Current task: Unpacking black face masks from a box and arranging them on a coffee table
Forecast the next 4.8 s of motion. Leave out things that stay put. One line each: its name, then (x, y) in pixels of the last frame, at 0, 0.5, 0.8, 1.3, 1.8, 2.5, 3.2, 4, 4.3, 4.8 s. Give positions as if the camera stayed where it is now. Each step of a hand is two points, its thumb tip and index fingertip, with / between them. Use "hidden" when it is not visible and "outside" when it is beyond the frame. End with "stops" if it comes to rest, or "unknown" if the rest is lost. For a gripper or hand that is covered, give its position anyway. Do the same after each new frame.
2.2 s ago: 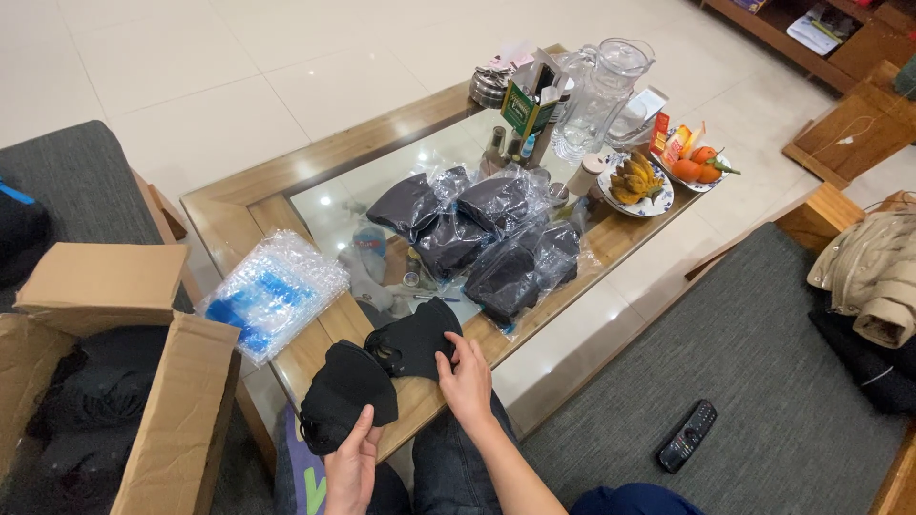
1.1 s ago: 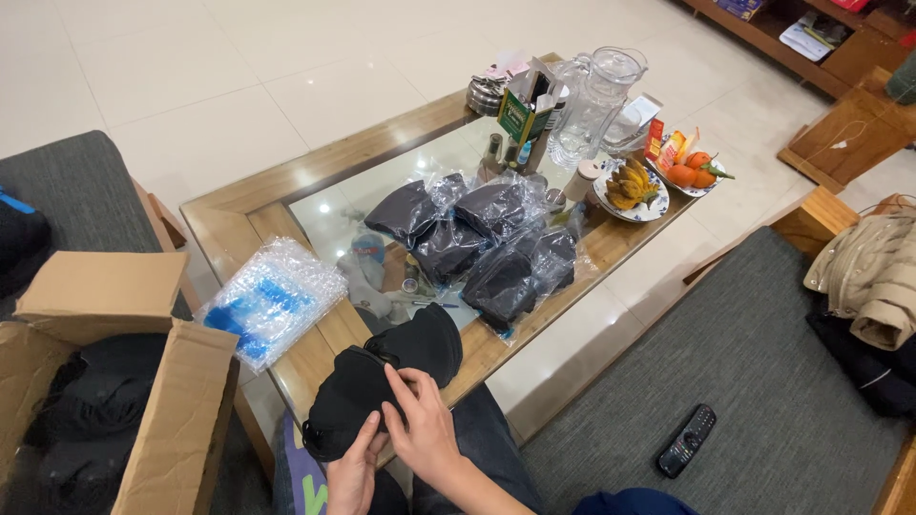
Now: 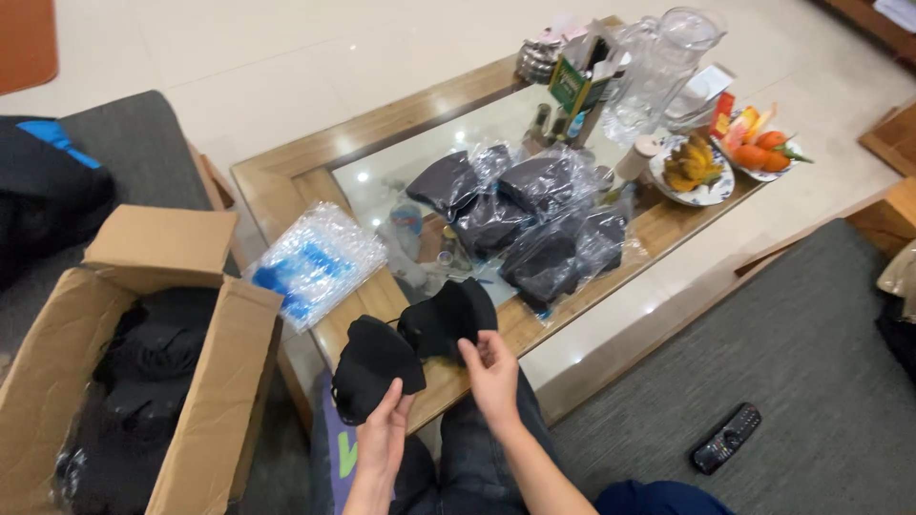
stack of black face masks: (374, 370) (378, 371) (379, 372) (382, 372) (381, 371) (373, 381) (374, 377) (394, 389) stops
black face mask: hidden hidden hidden hidden hidden (400, 351) (400, 349) (409, 371) stops
left hand: (400, 384)/(379, 364) (403, 387)/(380, 361) (404, 387)/(380, 359) (408, 388)/(383, 361) (412, 389)/(391, 363) (411, 387)/(395, 362) (410, 390)/(392, 359) (423, 403)/(412, 383) (430, 403)/(418, 387) (422, 406)/(409, 381)
right hand: (463, 342)/(472, 341) (469, 339)/(481, 324) (469, 339)/(474, 323) (472, 341)/(474, 323) (423, 382)/(427, 349) (414, 379)/(416, 371) (422, 371)/(422, 365) (440, 406)/(440, 403) (456, 404)/(452, 403) (447, 415)/(445, 406)

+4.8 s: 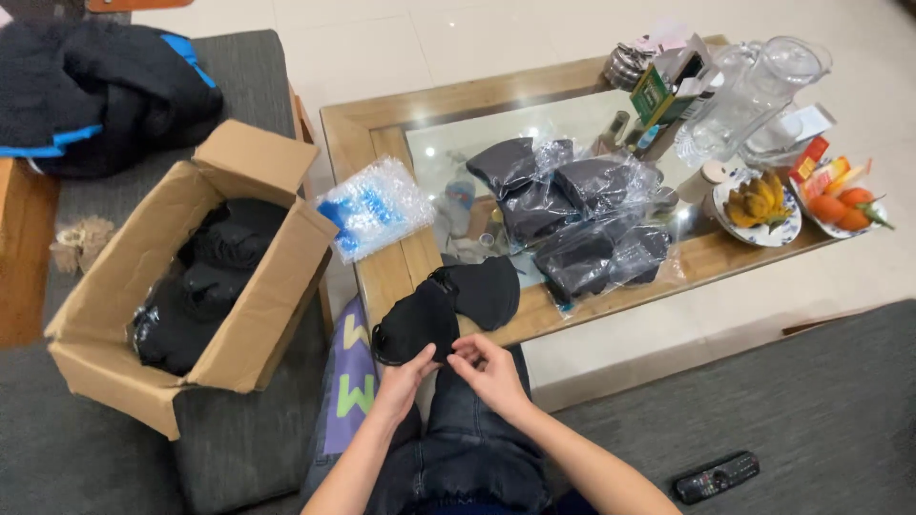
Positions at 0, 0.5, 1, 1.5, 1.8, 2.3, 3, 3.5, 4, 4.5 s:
stack of black face masks: (412, 326) (434, 329) (413, 329) (413, 331) (415, 328) (427, 325) (423, 331) (424, 331) (420, 335) (414, 342)
black face mask: (426, 315) (452, 319) (478, 291) (473, 292) (479, 300) (494, 296) stops
left hand: (432, 347)/(426, 324) (459, 351)/(450, 324) (437, 349)/(430, 337) (434, 354)/(420, 333) (435, 351)/(417, 324) (453, 351)/(447, 334) (449, 352)/(432, 323) (450, 351)/(440, 326) stops
right hand: (451, 357)/(452, 350) (475, 336)/(480, 345) (498, 305)/(509, 299) (489, 295)/(512, 271) (490, 305)/(512, 278) (465, 343)/(472, 305) (460, 353)/(461, 327) (461, 348)/(464, 334) (462, 350)/(462, 328) (465, 347)/(462, 340)

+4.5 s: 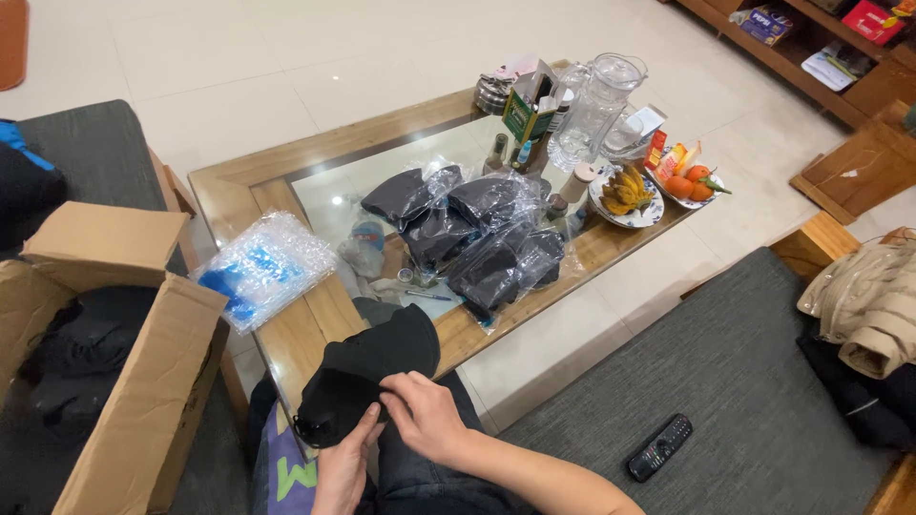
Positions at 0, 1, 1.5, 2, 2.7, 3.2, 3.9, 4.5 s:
stack of black face masks: (334, 405) (321, 405) (339, 396) (344, 393) (340, 403) (307, 405) (332, 403) (345, 395)
black face mask: (356, 373) (393, 351) (410, 334) (410, 334) (410, 334) hidden hidden hidden
black face mask: hidden hidden hidden hidden (366, 372) (388, 350) (396, 347) (413, 334)
left hand: (377, 410)/(358, 383) (351, 409)/(342, 409) (368, 407)/(345, 381) (374, 404)/(354, 384) (379, 409)/(365, 388) (337, 408)/(309, 394) (362, 410)/(333, 389) (375, 413)/(348, 386)
right hand: (386, 396)/(382, 389) (425, 359)/(429, 348) (398, 375)/(399, 351) (389, 398)/(384, 355) (394, 389)/(390, 380) (417, 361)/(424, 356) (421, 365)/(422, 343) (387, 400)/(385, 356)

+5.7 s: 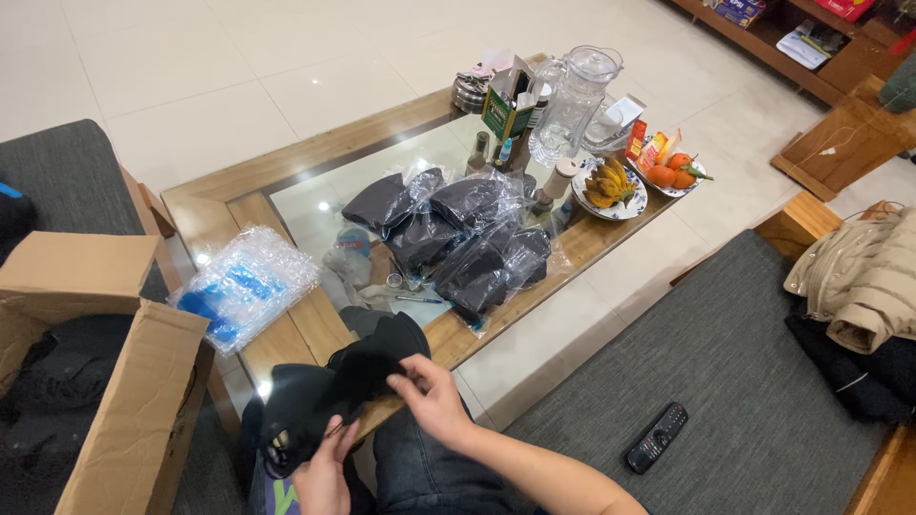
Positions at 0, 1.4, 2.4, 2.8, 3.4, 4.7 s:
stack of black face masks: (298, 415) (324, 408) (326, 414) (324, 416) (312, 414) (347, 407)
black face mask: (358, 375) (391, 348) (391, 348) (391, 348) hidden hidden
black face mask: hidden hidden (346, 383) (348, 386) (382, 358) (396, 342)
left hand: (343, 426)/(329, 425) (353, 420)/(325, 404) (358, 419)/(341, 406) (361, 419)/(347, 409) (339, 419)/(316, 408) (383, 419)/(356, 393)
right hand: (390, 379)/(397, 377) (392, 376)/(397, 355) (372, 413)/(371, 405) (386, 395)/(385, 390) (412, 367)/(422, 369) (399, 403)/(398, 390)

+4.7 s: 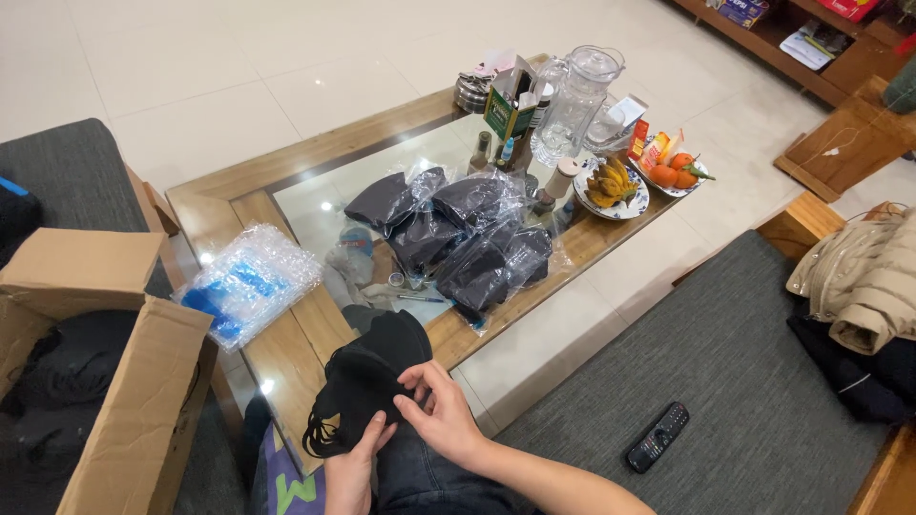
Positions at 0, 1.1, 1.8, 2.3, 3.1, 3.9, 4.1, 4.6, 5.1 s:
stack of black face masks: (348, 403) (313, 410) (345, 401) (349, 390) (338, 404) (288, 412) (302, 410) (323, 405) (346, 397)
black face mask: (365, 376) (380, 357) (390, 348) (394, 339) (394, 339) hidden hidden hidden hidden
black face mask: hidden hidden hidden hidden (355, 374) (377, 356) (379, 358) (384, 354) (393, 342)
left hand: (383, 415)/(357, 390) (337, 417)/(312, 404) (369, 415)/(342, 391) (373, 405)/(353, 379) (373, 411)/(347, 388) (316, 413)/(286, 407) (330, 416)/(297, 407) (349, 415)/(319, 396) (367, 416)/(339, 389)
right hand: (399, 400)/(398, 386) (414, 366)/(420, 366) (414, 364)/(420, 343) (395, 398)/(390, 364) (386, 406)/(384, 401) (410, 367)/(416, 360) (410, 372)/(417, 354) (410, 376)/(410, 352) (379, 404)/(380, 368)

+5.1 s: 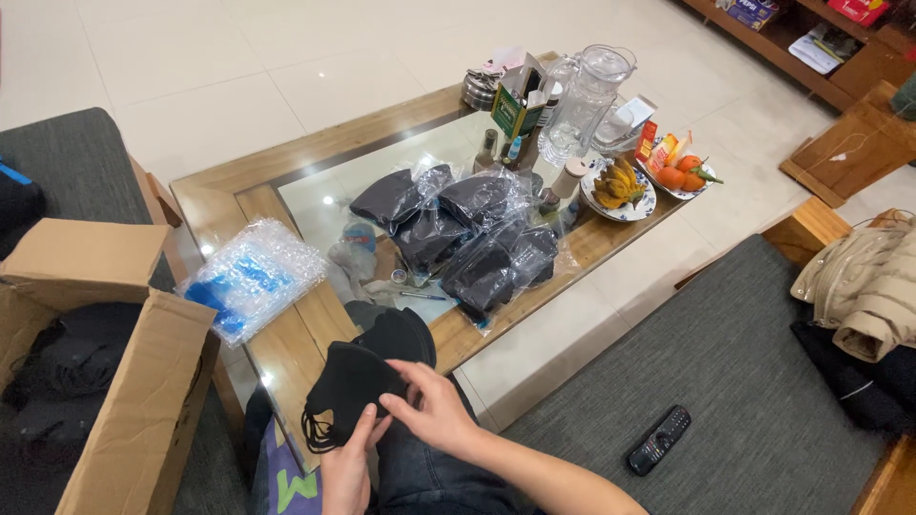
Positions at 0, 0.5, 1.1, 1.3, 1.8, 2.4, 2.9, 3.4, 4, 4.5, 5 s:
stack of black face masks: (352, 391) (354, 394) (347, 399) (344, 403) (305, 401) (342, 393) (343, 393) (348, 394) (340, 402) (313, 398) (318, 398)
black face mask: hidden hidden (364, 372) (359, 374) (382, 351) (389, 343) (398, 339) (398, 339) (398, 339) (398, 339) hidden
black face mask: hidden hidden hidden hidden hidden hidden hidden hidden (358, 377) (362, 366) (384, 352)
left hand: (373, 410)/(345, 382) (375, 410)/(353, 385) (379, 411)/(353, 383) (373, 410)/(352, 386) (329, 408)/(292, 396) (365, 407)/(334, 385) (365, 408)/(335, 384) (370, 408)/(352, 388) (370, 409)/(352, 390) (350, 408)/(313, 389) (344, 408)/(303, 393)
right hand: (385, 398)/(386, 363) (391, 400)/(387, 359) (392, 398)/(388, 389) (394, 393)/(388, 389) (412, 366)/(418, 364) (416, 365)/(420, 339) (411, 365)/(405, 354) (393, 398)/(386, 370) (385, 406)/(385, 401) (401, 373)/(405, 379) (415, 364)/(421, 351)

